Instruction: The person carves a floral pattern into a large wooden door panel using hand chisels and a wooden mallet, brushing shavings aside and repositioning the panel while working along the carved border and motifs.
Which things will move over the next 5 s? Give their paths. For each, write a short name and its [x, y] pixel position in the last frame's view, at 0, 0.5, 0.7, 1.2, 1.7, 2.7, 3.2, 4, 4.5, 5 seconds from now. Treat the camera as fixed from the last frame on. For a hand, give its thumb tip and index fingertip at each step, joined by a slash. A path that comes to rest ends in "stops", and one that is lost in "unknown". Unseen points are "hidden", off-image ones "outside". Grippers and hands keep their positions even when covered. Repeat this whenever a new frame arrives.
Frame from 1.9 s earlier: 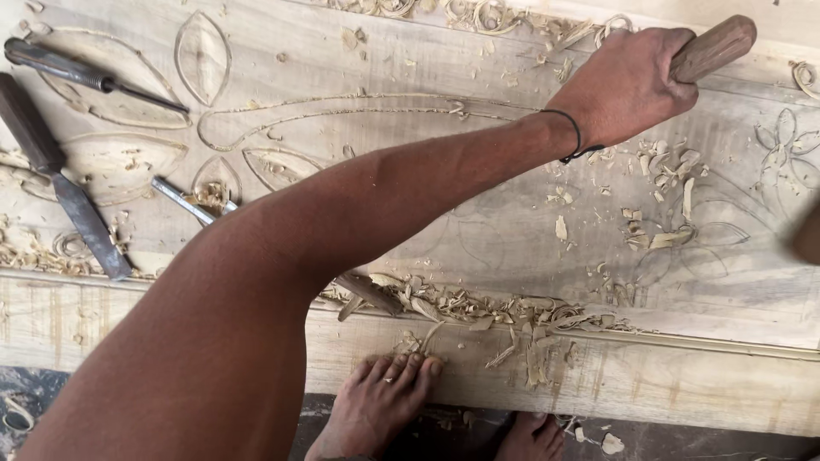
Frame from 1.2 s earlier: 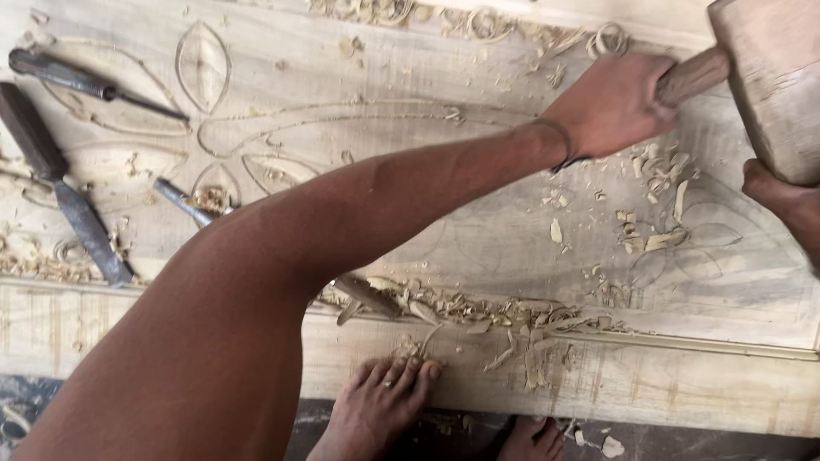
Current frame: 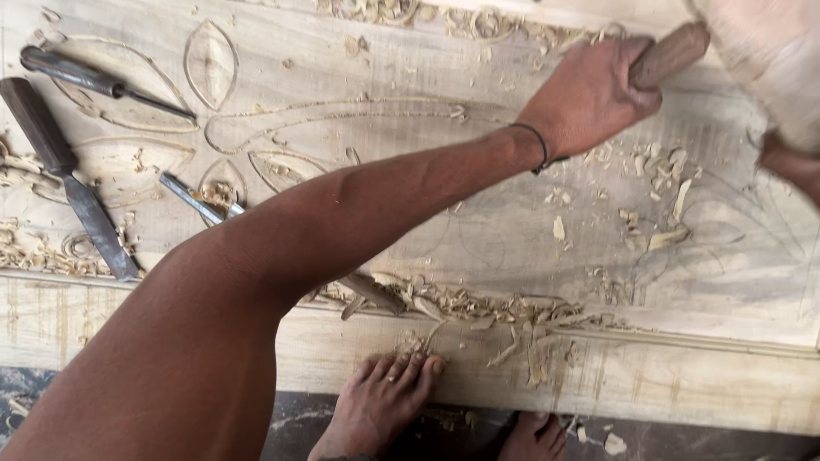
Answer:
wood-handled narrow carving chisel: [653, 67] [626, 42] [615, 37] [581, 20] [526, 12] [445, 27] [379, 69] [363, 161] [370, 174] [364, 199]
wooden block mallet: [775, 70] [790, 55] [819, 124] outside outside outside outside outside [333, 46] [197, 16]
left hand: [650, 95]/[642, 79] [633, 66]/[619, 56] [627, 59]/[611, 47] [595, 36]/[578, 18] [552, 7]/[530, 12] [484, 1]/[476, 36] [408, 31]/[409, 69] [366, 98]/[365, 138] [356, 109]/[360, 135] [340, 143]/[344, 177]
right hand: [538, 405]/[556, 411] [536, 400]/[557, 406] [536, 396]/[557, 401] [567, 306]/[595, 301] [599, 118]/[633, 75] outside [555, 11]/outside outside [309, 42]/[413, 3] [308, 78]/outside

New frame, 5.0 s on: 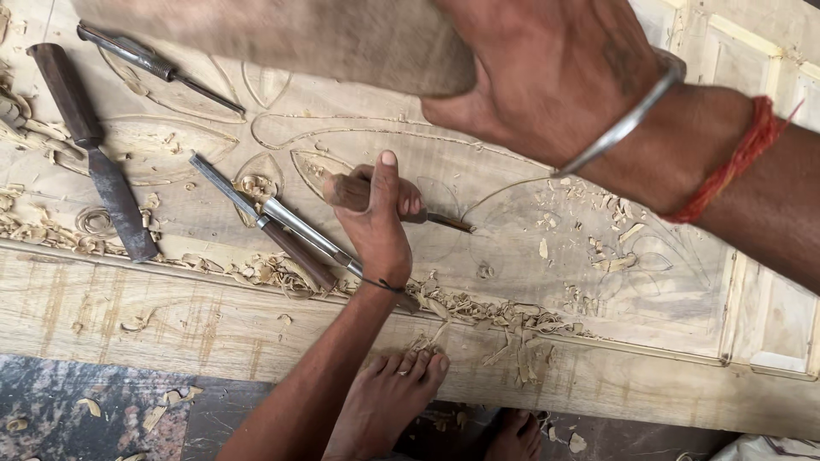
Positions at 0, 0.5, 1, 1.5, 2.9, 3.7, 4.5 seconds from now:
wood-handled narrow carving chisel: [395, 207] [394, 224] [413, 237] [383, 256] hidden [705, 70] [643, 150]
wooden block mallet: [340, 41] [421, 113] [517, 136] [507, 162] [568, 203] [622, 316] [612, 332]
left hand: [384, 157]/[377, 187] [391, 182]/[392, 207] [405, 210]/[402, 214] [417, 234]/[422, 250] [409, 253]/[379, 231] outside/[749, 68] [632, 149]/[624, 141]
right hand: [408, 101]/outside [449, 99]/[355, 98] [460, 138]/[357, 127] [471, 162]/[341, 173] [455, 217]/[371, 256] [603, 301]/[620, 290] [599, 324]/[607, 313]

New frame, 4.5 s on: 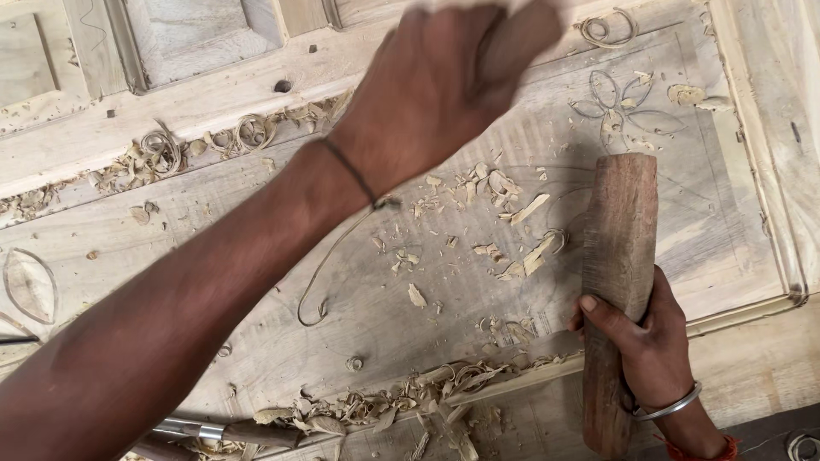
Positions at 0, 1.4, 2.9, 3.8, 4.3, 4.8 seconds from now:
wood-handled narrow carving chisel: [502, 61] [694, 22] [817, 74] [805, 70] outside outside
wooden block mallet: [616, 297] [640, 286] [644, 289] [638, 284] [646, 298] [764, 235]
left hand: [484, 71]/[473, 65] [718, 62]/[689, 43] outside outside outside [811, 179]/[805, 153]
right hand: [589, 299]/[606, 269] [631, 283]/[619, 261] [632, 288]/[620, 264] [629, 292]/[618, 269] [646, 306]/[652, 276] [473, 445]/[485, 437]

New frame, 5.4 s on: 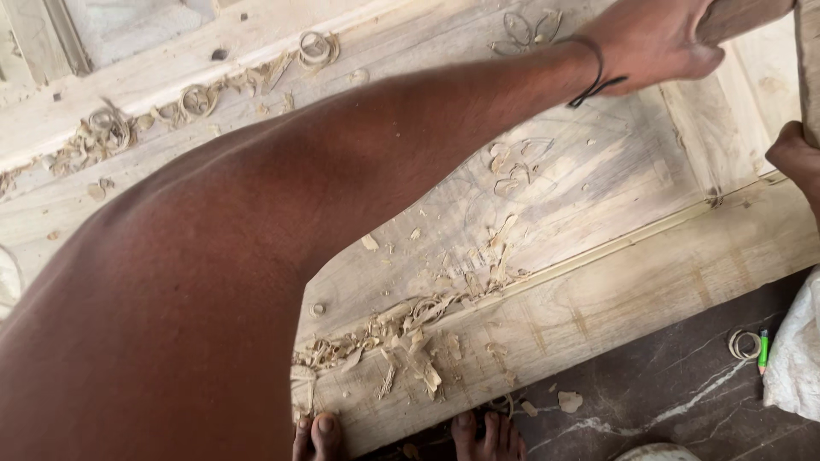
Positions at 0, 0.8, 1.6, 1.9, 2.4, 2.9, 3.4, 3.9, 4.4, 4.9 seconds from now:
wood-handled narrow carving chisel: [725, 18] [744, 31] [726, 61] [723, 68] [722, 62] [713, 60] [700, 65] [687, 61] [687, 45] [678, 52]
wooden block mallet: [811, 83] hidden hidden [777, 137] [752, 263] [759, 264] [756, 204] [753, 144] [728, 245] [746, 251]
left hand: [714, 57]/[698, 32] [697, 54]/[682, 74] [698, 83]/[681, 88] [689, 89]/[673, 93] [682, 94]/[673, 92] [678, 88]/[667, 90] [675, 95]/[669, 86] [662, 87]/[662, 77] [657, 80]/[645, 75] [655, 84]/[643, 80]
right hand: [465, 416]/[480, 410] [463, 424]/[472, 425] [460, 422]/[470, 420] [466, 419]/[477, 414] [459, 421]/[471, 415] [457, 422]/[467, 409] [460, 421]/[470, 411] [458, 427]/[467, 407] [461, 423]/[472, 407] [460, 425]/[474, 413]

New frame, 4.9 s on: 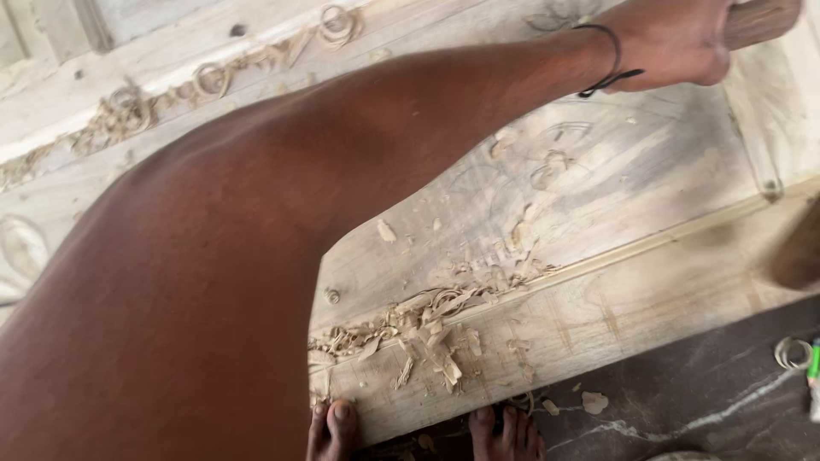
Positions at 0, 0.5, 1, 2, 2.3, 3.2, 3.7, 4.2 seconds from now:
wood-handled narrow carving chisel: [744, 24] [732, 32] [722, 24] [715, 16] [711, 13] [692, 4] outside outside
wooden block mallet: [799, 250] [795, 187] [791, 125] [778, 227] [792, 228] [766, 209] [762, 134] [757, 59]
left hand: [713, 62]/[698, 58] [703, 65]/[700, 53] [695, 56]/[689, 44] [689, 54]/[677, 38] [687, 47]/[663, 40] [688, 7]/[665, 29] [665, 30]/[639, 42] [653, 7]/[633, 26]
right hand: [475, 414]/[490, 403] [475, 416]/[486, 392] [482, 408]/[507, 406] [478, 409]/[498, 401] [481, 410]/[505, 402] [481, 415]/[498, 397] [485, 410]/[503, 401] [496, 403]/[523, 403]

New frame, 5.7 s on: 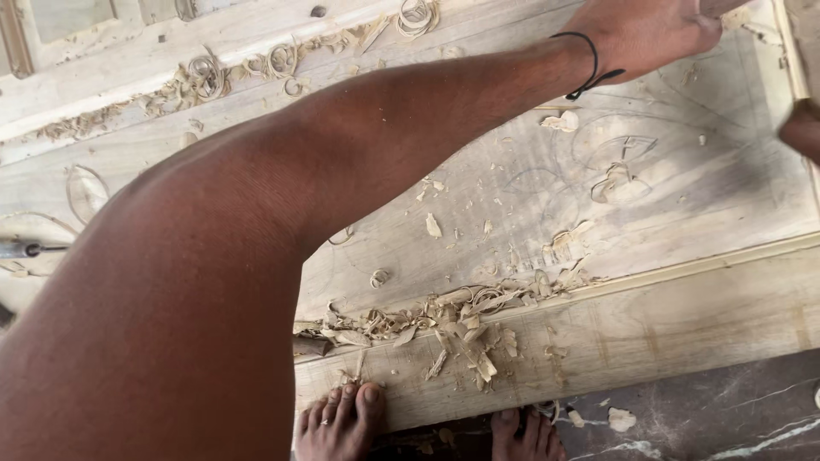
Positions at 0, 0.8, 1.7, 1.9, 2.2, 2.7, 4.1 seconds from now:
wood-handled narrow carving chisel: [719, 5] [709, 5] hidden hidden hidden hidden outside
wooden block mallet: hidden [774, 214] [786, 209] [789, 208] [786, 203] hidden hidden
left hand: [686, 33]/[669, 51] [441, 311]/[444, 277] [372, 422]/[377, 379] [375, 422]/[379, 380] [374, 418]/[380, 379] [379, 422]/[383, 382] [385, 414]/[386, 385]
right hand: [505, 408]/[524, 405] [512, 404]/[537, 409] [517, 402]/[542, 408] [522, 402]/[543, 408] [522, 401]/[543, 405] [529, 398]/[549, 405] [533, 395]/[552, 398]

